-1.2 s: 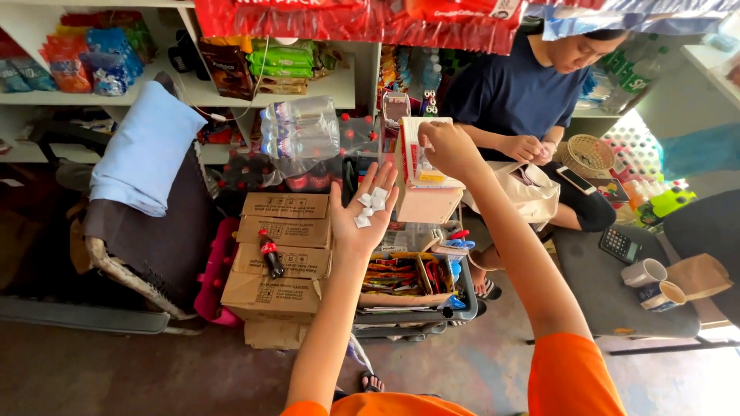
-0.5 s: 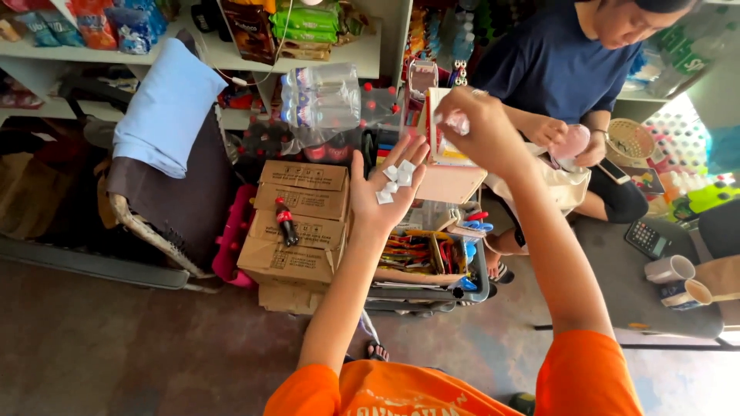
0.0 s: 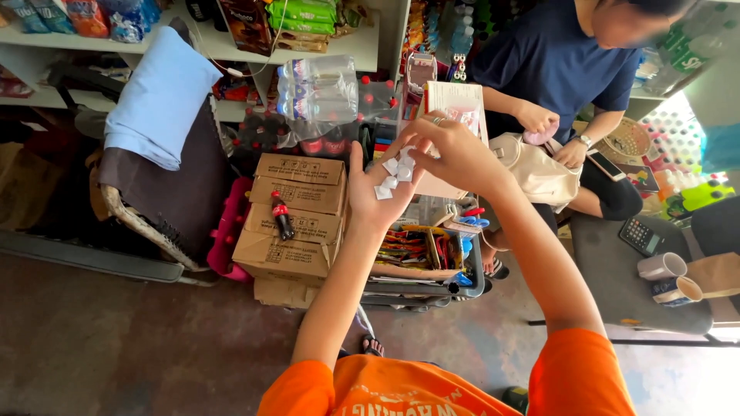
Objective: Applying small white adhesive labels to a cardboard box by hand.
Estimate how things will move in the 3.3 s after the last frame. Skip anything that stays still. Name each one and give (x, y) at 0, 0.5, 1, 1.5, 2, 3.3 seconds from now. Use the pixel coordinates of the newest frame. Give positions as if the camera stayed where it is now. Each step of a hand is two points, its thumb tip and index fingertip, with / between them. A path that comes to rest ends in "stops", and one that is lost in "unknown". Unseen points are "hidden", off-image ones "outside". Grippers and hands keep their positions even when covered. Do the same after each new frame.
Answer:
bunch of small white labels: (394, 176) (398, 174) (399, 179) (393, 186) (379, 183) (391, 180)
left hand: (357, 138)/(406, 127) (360, 139)/(412, 132) (364, 140)/(419, 136) (364, 152)/(406, 143) (348, 153)/(392, 140) (358, 150)/(403, 136)
right hand: (409, 154)/(406, 142) (434, 165)/(421, 161) (447, 172)/(426, 178) (429, 185)/(414, 187) (577, 307)/(556, 320) (558, 276)/(545, 295)

